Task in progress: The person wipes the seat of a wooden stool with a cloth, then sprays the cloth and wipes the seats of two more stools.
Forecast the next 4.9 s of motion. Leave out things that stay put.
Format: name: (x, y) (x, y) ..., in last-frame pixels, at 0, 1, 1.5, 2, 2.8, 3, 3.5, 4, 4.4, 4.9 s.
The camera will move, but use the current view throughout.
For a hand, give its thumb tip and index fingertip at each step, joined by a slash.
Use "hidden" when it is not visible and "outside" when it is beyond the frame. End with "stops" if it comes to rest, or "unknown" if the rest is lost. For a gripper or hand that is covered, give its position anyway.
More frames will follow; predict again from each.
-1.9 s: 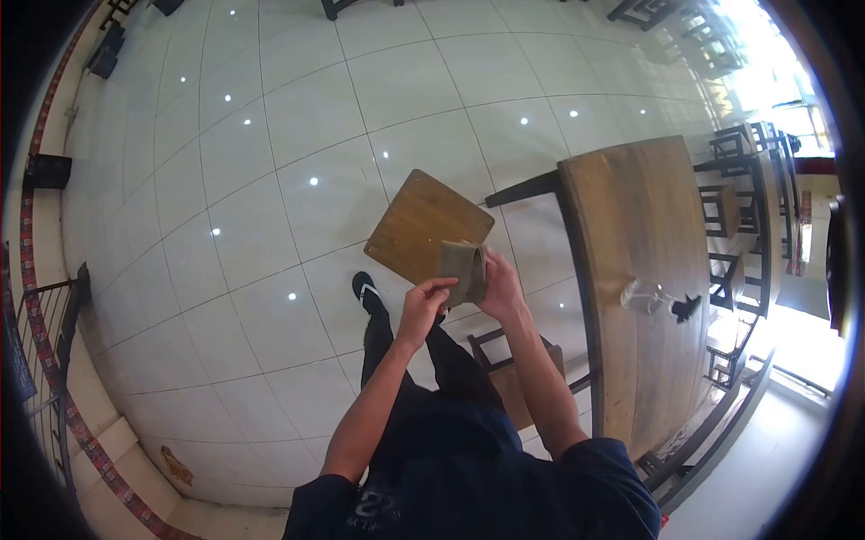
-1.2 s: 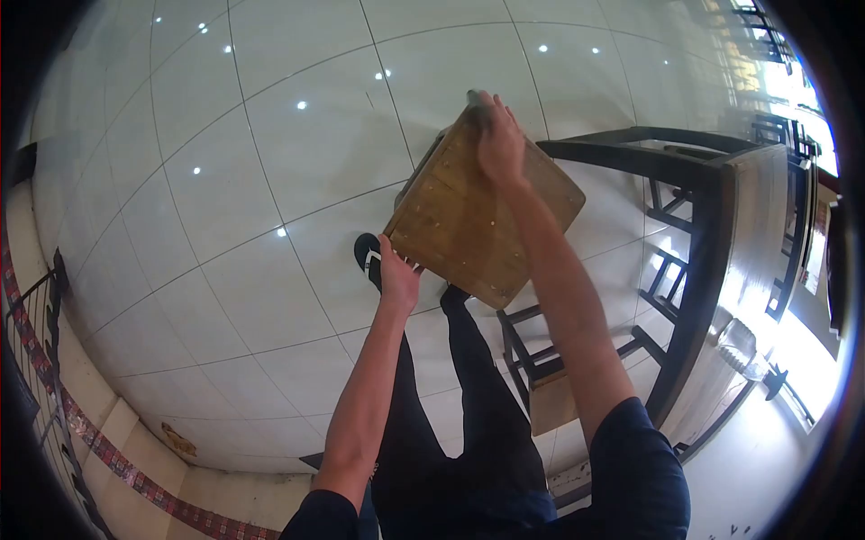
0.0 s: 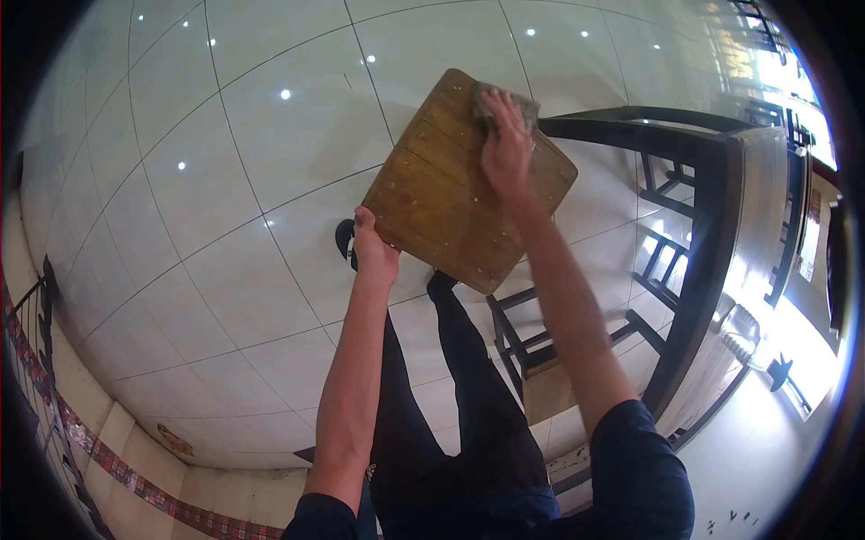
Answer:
grey-brown folded cloth: (504, 108) (540, 143) (478, 293) (561, 167) (531, 236) (547, 183) (557, 161) (456, 272) (598, 186) (498, 271)
right hand: (504, 128)/(488, 93) (541, 161)/(527, 132) (488, 311)/(467, 300) (568, 184)/(560, 158) (539, 228)/(540, 210) (555, 175)/(570, 152) (545, 166)/(555, 144) (454, 281)/(441, 268) (602, 190)/(601, 174) (491, 286)/(482, 274)

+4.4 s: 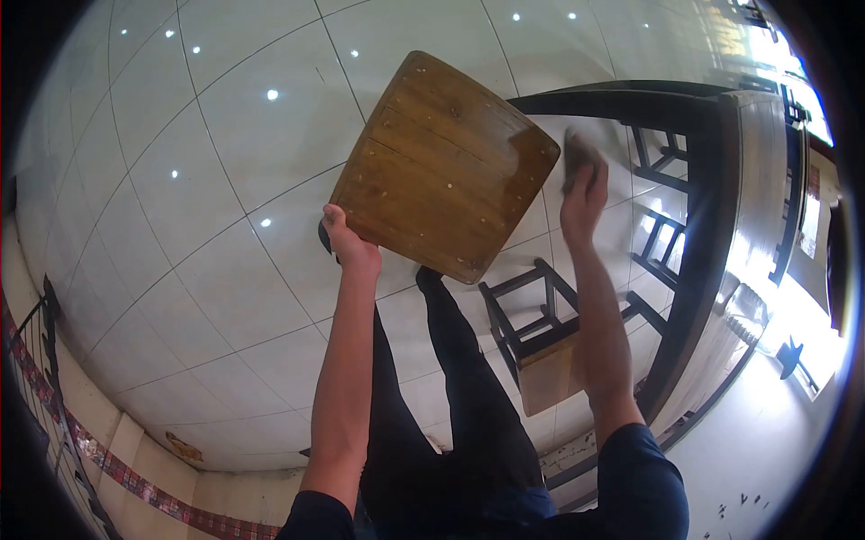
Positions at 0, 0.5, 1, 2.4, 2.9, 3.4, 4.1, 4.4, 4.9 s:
grey-brown folded cloth: (578, 158) (475, 257) (483, 188) (519, 289) (532, 262) (609, 226) (616, 230) (621, 232) (554, 342)
dark brown square wooden stool: (443, 167) (444, 167) (442, 169) (453, 178) (456, 192) (534, 223) (543, 224) (544, 225) (550, 228)
left hand: (326, 205)/(340, 196) (324, 205)/(337, 195) (327, 205)/(335, 200) (342, 206)/(346, 202) (374, 219)/(370, 214) (495, 293)/(487, 274) (508, 290)/(497, 271) (505, 290)/(497, 272) (507, 305)/(493, 299)
right hand: (583, 162)/(581, 145) (469, 274)/(457, 261) (487, 188)/(484, 167) (528, 283)/(524, 276) (529, 226)/(523, 225) (601, 223)/(597, 222) (606, 226)/(606, 222) (609, 228)/(610, 224) (554, 337)/(558, 327)

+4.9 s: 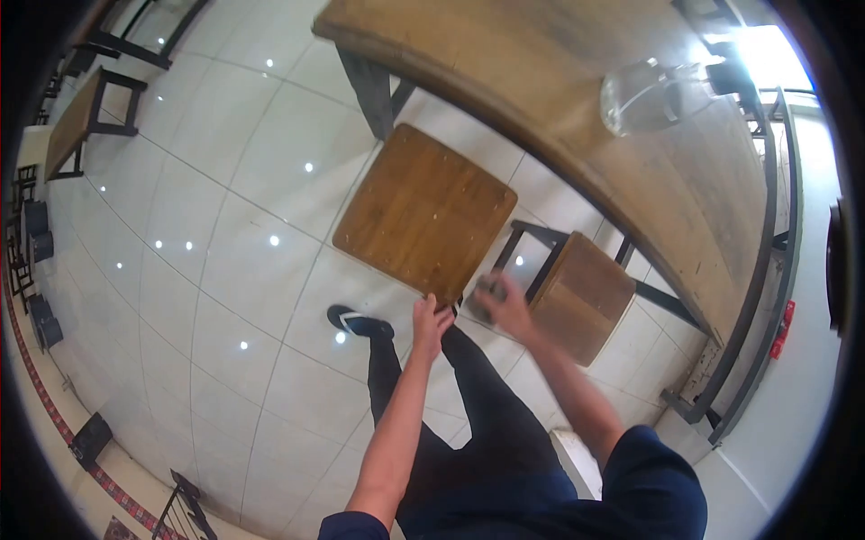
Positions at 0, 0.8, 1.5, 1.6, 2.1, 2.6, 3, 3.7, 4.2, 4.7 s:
grey-brown folded cloth: (487, 297) (416, 408) (119, 310) (98, 274) (95, 56) hidden hidden hidden hidden hidden
clear spray bottle with black trigger: (665, 94) (665, 94) (533, 51) (442, 48) (198, 22) hidden hidden hidden hidden hidden
left hand: (432, 294)/(431, 295) (399, 421)/(397, 383) (108, 300)/(113, 284) (89, 265)/(96, 251) (94, 50)/(103, 43) unknown
right hand: (477, 294)/(486, 281) (677, 154)/(726, 139) outside outside (139, 13)/outside unknown

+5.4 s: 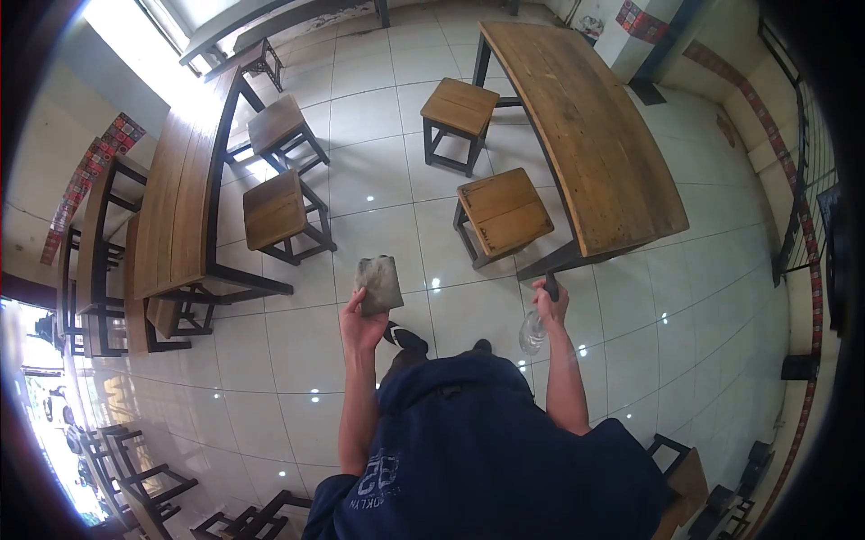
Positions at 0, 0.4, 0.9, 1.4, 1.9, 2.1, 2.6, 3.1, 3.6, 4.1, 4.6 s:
grey-brown folded cloth: (378, 285) (417, 318) (405, 298) (370, 248) (406, 202) (423, 178) (480, 134) (521, 105) (507, 150) (468, 208) (533, 172)
clear spray bottle with black trigger: (539, 319) (558, 321) (545, 300) (520, 328) (542, 300) (568, 260) (618, 183) (614, 199) stops
left hand: (362, 290)/(365, 276) (399, 325)/(406, 311) (389, 304)/(391, 292) (354, 251)/(357, 241) (391, 202)/(397, 193) (409, 176)/(413, 169) (466, 129)/(474, 126) (515, 96)/(523, 102) (509, 138)/(514, 153) (459, 182)/(459, 189) (479, 184)/(479, 186)
right hand: (541, 287)/(537, 287) (568, 291)/(563, 291) (549, 271)/(543, 273) (519, 297)/(516, 298) (553, 267)/(551, 261) (579, 233)/(581, 223) (628, 156)/(633, 161) (607, 179)/(619, 196) (522, 153)/(520, 151) (480, 213)/(479, 211) (531, 179)/(537, 166)

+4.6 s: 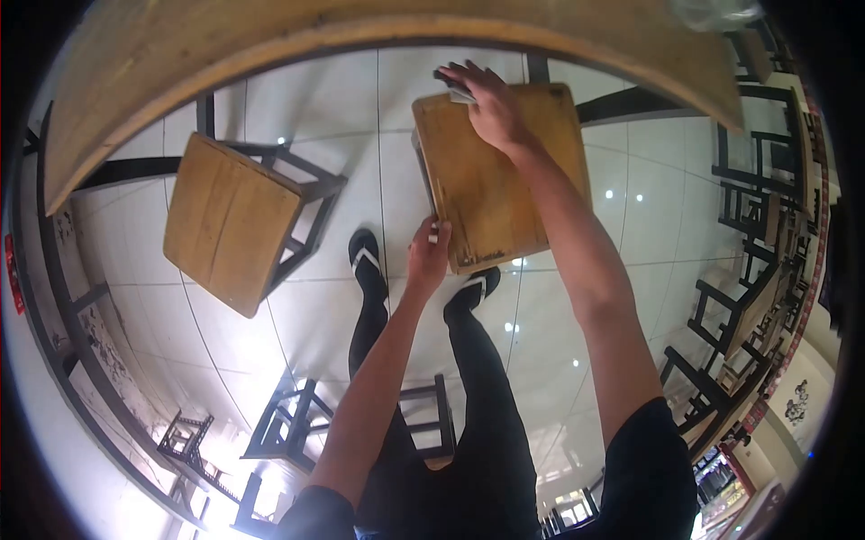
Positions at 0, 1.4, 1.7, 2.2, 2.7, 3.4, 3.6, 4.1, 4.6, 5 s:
grey-brown folded cloth: (459, 86) (517, 230) (522, 234) (454, 207) (583, 152) (557, 266) (586, 218) (580, 146) (586, 271) (544, 102)
worn light brown square wooden stool: (500, 175) (507, 170) (507, 171) (507, 168) (506, 170) (518, 167) (519, 165) (515, 167) (516, 170) (503, 173)
left hand: (448, 225)/(439, 216) (438, 235)/(434, 214) (439, 227)/(440, 216) (416, 208)/(435, 206) (436, 197)/(437, 198) stops
right hand: (476, 96)/(447, 70) (527, 259)/(504, 233) (530, 228)/(532, 216) (462, 228)/(441, 206) (592, 152)/(586, 144) (567, 285)/(552, 264) (597, 226)/(595, 207) (587, 168)/(575, 142) (594, 272)/(592, 266) (546, 115)/(547, 88)

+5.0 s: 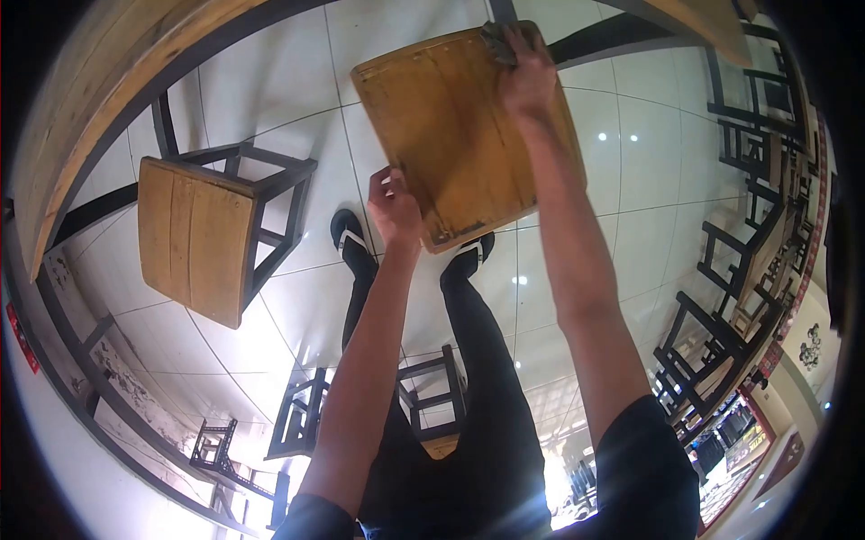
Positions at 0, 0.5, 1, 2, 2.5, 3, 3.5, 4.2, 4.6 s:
grey-brown folded cloth: (506, 43) (435, 204) (604, 198) (581, 115) (577, 169) (576, 168) (521, 296) outside outside
worn light brown square wooden stool: (468, 132) (465, 129) (475, 132) (480, 121) (470, 153) (469, 156) stops
left hand: (394, 172)/(396, 171) (396, 150)/(393, 150) (403, 158)/(391, 149) (400, 151)/(391, 147) (392, 167)/(383, 160) (393, 174)/(384, 169) (460, 251)/(494, 224) outside outside
right hand: (510, 58)/(506, 26) (432, 213)/(409, 192) (603, 221)/(605, 181) (560, 111)/(566, 115) (559, 158)/(557, 162) (558, 155)/(559, 160) (568, 269)/(551, 225) unknown

